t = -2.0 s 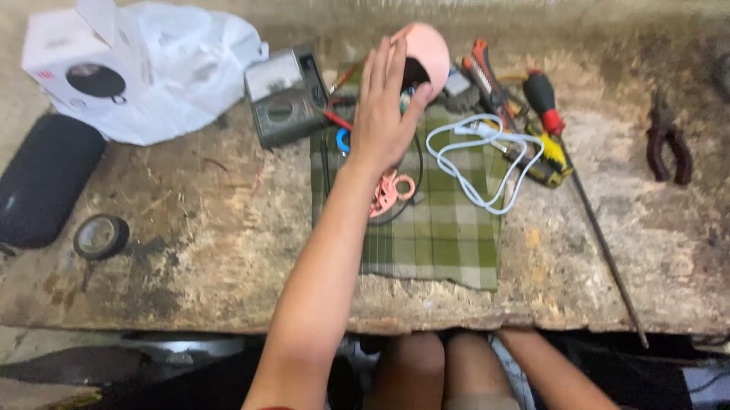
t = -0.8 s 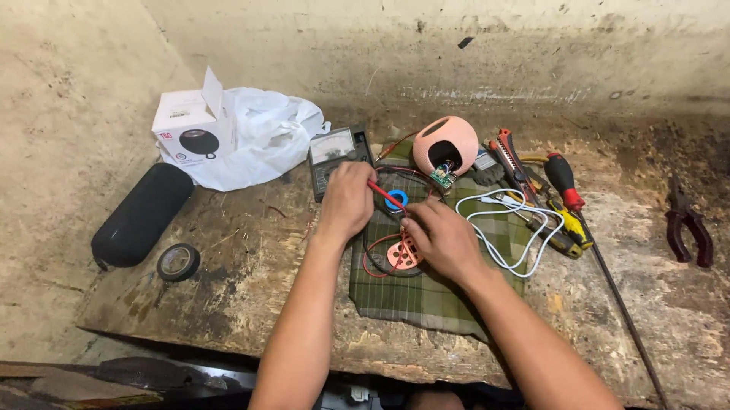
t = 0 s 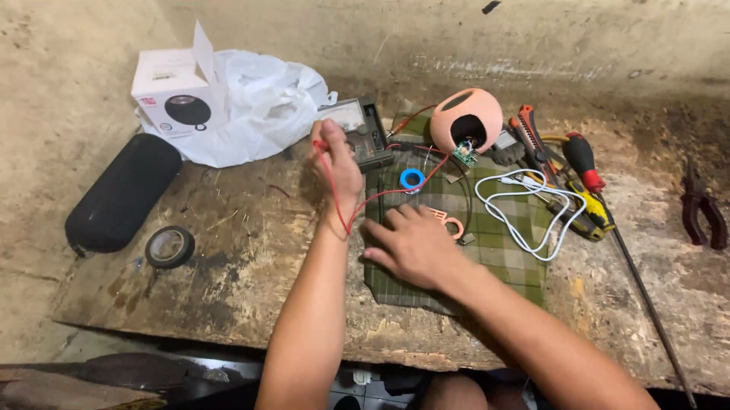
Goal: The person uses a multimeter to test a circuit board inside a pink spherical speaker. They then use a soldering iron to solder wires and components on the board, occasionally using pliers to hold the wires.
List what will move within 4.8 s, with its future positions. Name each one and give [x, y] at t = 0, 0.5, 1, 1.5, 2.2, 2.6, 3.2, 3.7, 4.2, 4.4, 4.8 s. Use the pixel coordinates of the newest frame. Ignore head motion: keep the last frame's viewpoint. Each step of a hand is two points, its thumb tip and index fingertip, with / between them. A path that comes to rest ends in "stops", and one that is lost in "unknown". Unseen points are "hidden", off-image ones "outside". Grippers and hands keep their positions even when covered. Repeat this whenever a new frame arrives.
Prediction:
pink spherical speaker: [467, 121] [467, 121] [467, 121] [467, 121] [467, 121] [467, 121] [467, 121] [467, 121] [461, 132] stops
small green circuit board: [464, 154] [464, 154] [464, 154] [464, 154] [464, 154] [464, 154] [464, 154] [463, 156] [458, 173] [458, 172] [462, 180]
red multimeter probe: [319, 146] [280, 157] [322, 146] [422, 165] [386, 169] [341, 169] [345, 111] [356, 115] [445, 178] [444, 187] [449, 185]
black multimeter probe: hidden [544, 174] [507, 185] [485, 185] [514, 144] [522, 141] [519, 143] [499, 150] [474, 172] [477, 176] [507, 194]
left hand: [324, 125]/[344, 145] [266, 142]/[310, 138] [312, 127]/[347, 125] [440, 146]/[457, 164] [407, 143]/[405, 129] [342, 154]/[340, 151] [346, 141]/[332, 138] [359, 114]/[351, 127] [462, 175]/[461, 167] [463, 185]/[467, 179] [463, 187]/[465, 183]
right hand: [367, 251]/[366, 225] [529, 186]/[521, 171] [485, 191]/[488, 189] [469, 179]/[470, 160] [524, 148]/[517, 136] [518, 164]/[508, 140] [507, 166]/[504, 146] [472, 177]/[486, 157] [465, 193]/[462, 188] [471, 192]/[463, 180] [477, 188]/[478, 180]

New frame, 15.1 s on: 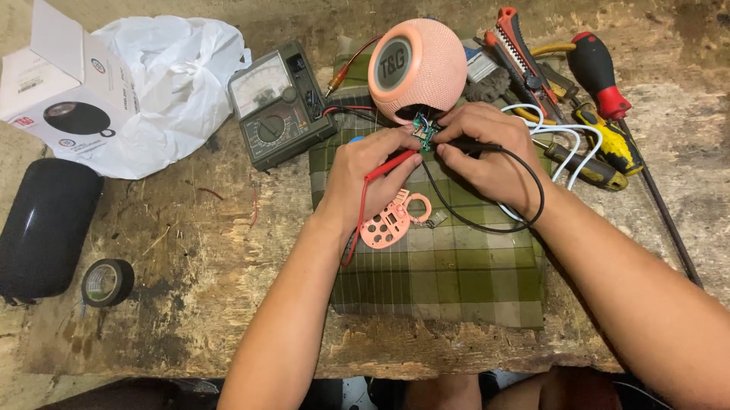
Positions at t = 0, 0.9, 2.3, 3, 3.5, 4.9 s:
small green circuit board: [424, 131] [423, 133] [425, 130] [425, 132] [426, 129] [428, 117]
red multimeter probe: [389, 164] [392, 164] [392, 159] [393, 159] [385, 155] [453, 213]
black multimeter probe: [471, 145] [467, 145] [467, 145] [466, 145] [495, 137] [509, 64]
left hand: [418, 157]/[422, 151] [421, 156]/[421, 149] [417, 153]/[419, 146] [418, 153]/[420, 149] [413, 142]/[408, 137] [420, 188]/[460, 181]
right hand: [440, 144]/[441, 142] [442, 144]/[442, 144] [439, 145]/[440, 142] [438, 145]/[441, 143] [457, 123]/[457, 119] [527, 95]/[521, 38]

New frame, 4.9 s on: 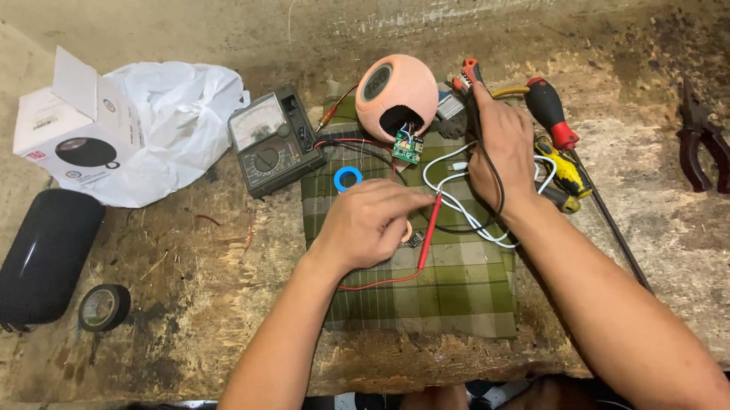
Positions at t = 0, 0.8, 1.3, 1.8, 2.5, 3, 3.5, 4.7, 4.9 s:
black multimeter probe: [472, 105] [457, 129] [448, 143] [448, 143] hidden hidden hidden hidden hidden
blue solder wire spool: [348, 179] [348, 179] [316, 160] [328, 169] [359, 244] [374, 267] [372, 256] [362, 156] [371, 161]
orange soldering iron: hidden outside outside [709, 85] hidden hidden [537, 170] [567, 135] [556, 137]
left hand: [399, 210]/[433, 204] [358, 196]/[339, 172] [324, 169]/[328, 153] [342, 157]/[343, 164] [379, 242]/[365, 241] [390, 263]/[376, 260] [383, 253]/[374, 252] [373, 144]/[373, 146] [380, 151]/[378, 156]
right hand: [490, 130]/[480, 84] [659, 61]/[666, 72] unknown

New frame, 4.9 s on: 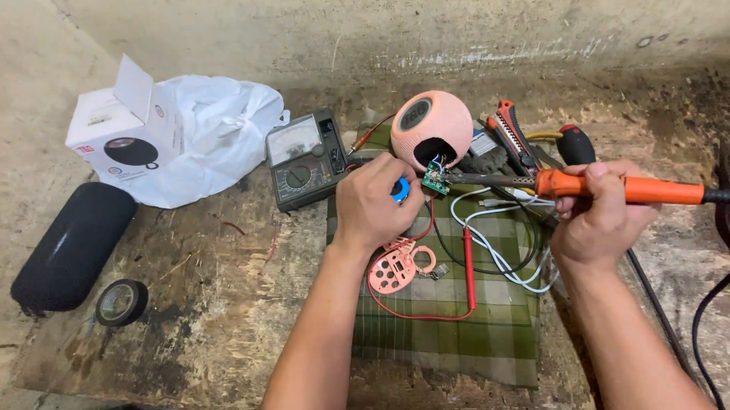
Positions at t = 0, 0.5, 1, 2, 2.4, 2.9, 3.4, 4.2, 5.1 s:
orange soldering iron: [593, 186] [595, 184] [728, 160] [594, 185] [588, 185] stops
right hand: [596, 170]/[592, 181] [600, 170]/[593, 176] [717, 145]/outside [596, 167]/[581, 180] [587, 166]/[575, 177] [585, 168]/[577, 178] stops

